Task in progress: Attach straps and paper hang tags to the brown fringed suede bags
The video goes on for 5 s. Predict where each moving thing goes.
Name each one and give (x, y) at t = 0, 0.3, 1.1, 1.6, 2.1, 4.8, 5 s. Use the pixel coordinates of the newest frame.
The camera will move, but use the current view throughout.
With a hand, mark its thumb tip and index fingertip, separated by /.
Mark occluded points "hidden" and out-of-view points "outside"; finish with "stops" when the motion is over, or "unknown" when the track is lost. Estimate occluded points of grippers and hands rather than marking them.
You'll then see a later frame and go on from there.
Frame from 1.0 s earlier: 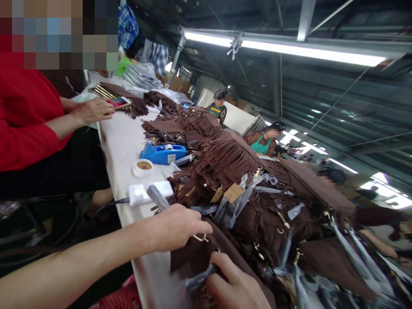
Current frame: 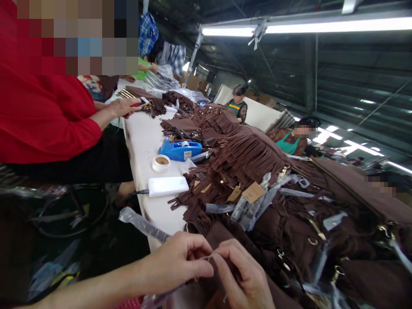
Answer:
brown fringed suede bag: (238, 249) (244, 271) stops
paper hang tag with string: (218, 302) (216, 298) (212, 301) (209, 300) (213, 295) hidden outside
short plastic-wrapped strap with gold clasp: (143, 225) (139, 223) (139, 225) (164, 298) (170, 291) hidden (158, 274)
left hand: (209, 267)/(214, 268) (200, 262)/(197, 261) (185, 259)/(189, 256) (181, 245)/(188, 249) (177, 255)/(184, 256) (194, 267)/(192, 263) (178, 270)/(189, 260)
right hand: (218, 257)/(214, 269) (210, 259)/(206, 270) (203, 253)/(200, 264) (204, 254)/(201, 266) (203, 250)/(199, 260) (176, 241)/(173, 238) (186, 269)/(178, 277)

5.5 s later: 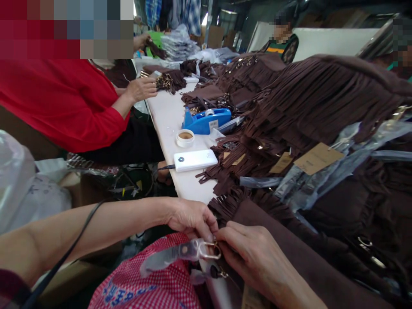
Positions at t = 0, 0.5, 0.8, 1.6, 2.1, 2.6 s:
paper hang tag with string: (254, 298) (251, 294) (247, 268) (257, 258) (263, 269) (256, 206)
short plastic-wrapped strap with gold clasp: (173, 257) (178, 250) (190, 238) (198, 245) (195, 246) (207, 244)
left hand: (209, 246)/(214, 240) (210, 238)/(212, 240) (212, 203)/(213, 211) (233, 204)/(231, 204) (227, 219)/(222, 223) (220, 213)/(219, 205)
right hand: (220, 239)/(216, 249) (222, 240)/(214, 240) (237, 238)/(232, 234) (231, 212)/(231, 228) (235, 211)/(234, 222) (255, 218)/(244, 200)

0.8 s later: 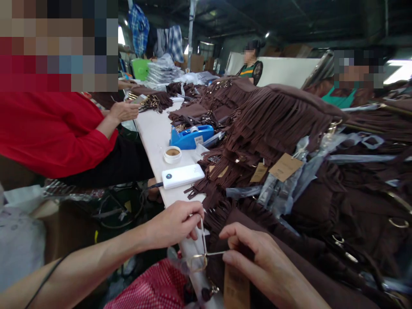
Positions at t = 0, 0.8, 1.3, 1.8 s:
paper hang tag with string: (236, 287) (245, 273) (251, 285) (239, 218)
short plastic-wrapped strap with gold clasp: (179, 262) (187, 268) (184, 270) (195, 266)
left hand: (200, 220)/(202, 229) (219, 219)/(218, 219) (214, 235)/(210, 240) (206, 230)/(206, 222)
right hand: (226, 255)/(221, 251) (218, 228)/(219, 244) (221, 225)/(222, 238) (237, 231)/(228, 213)

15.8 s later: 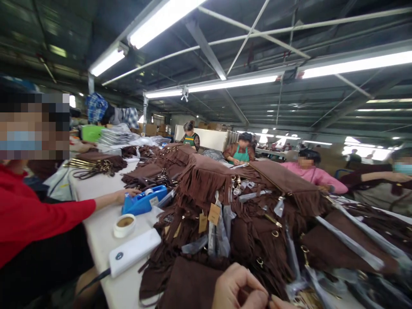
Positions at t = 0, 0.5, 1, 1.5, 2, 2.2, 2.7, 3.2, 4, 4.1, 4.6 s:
brown fringed suede bag: (193, 283) (193, 283) outside outside outside outside outside outside outside outside (223, 308)
left hand: (267, 297)/(264, 305) outside outside (207, 282)/(206, 292) (208, 267)/(201, 280) (205, 276)/(196, 284) (204, 276)/(196, 283) (204, 271)/(196, 281) (185, 298)/(192, 302) (186, 293)/(192, 299) (188, 304)/(198, 303)

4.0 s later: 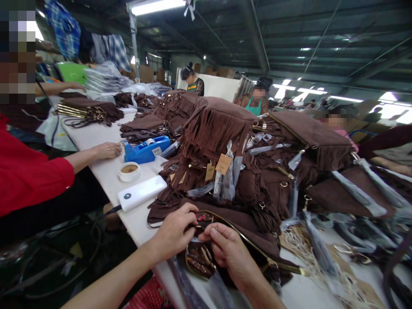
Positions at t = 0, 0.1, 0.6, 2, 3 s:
folded plastic-wrapped shoulder strap: (220, 292) (220, 292) (211, 291) (220, 282) (223, 289)
left hand: (190, 229)/(197, 232) (191, 226)/(197, 230) (193, 233)/(202, 233) (211, 238)/(212, 251) (210, 244)/(210, 258)
right hand: (208, 229)/(206, 237) (204, 236)/(204, 247) (196, 234)/(195, 244) (216, 243)/(220, 248) (213, 248)/(218, 255)

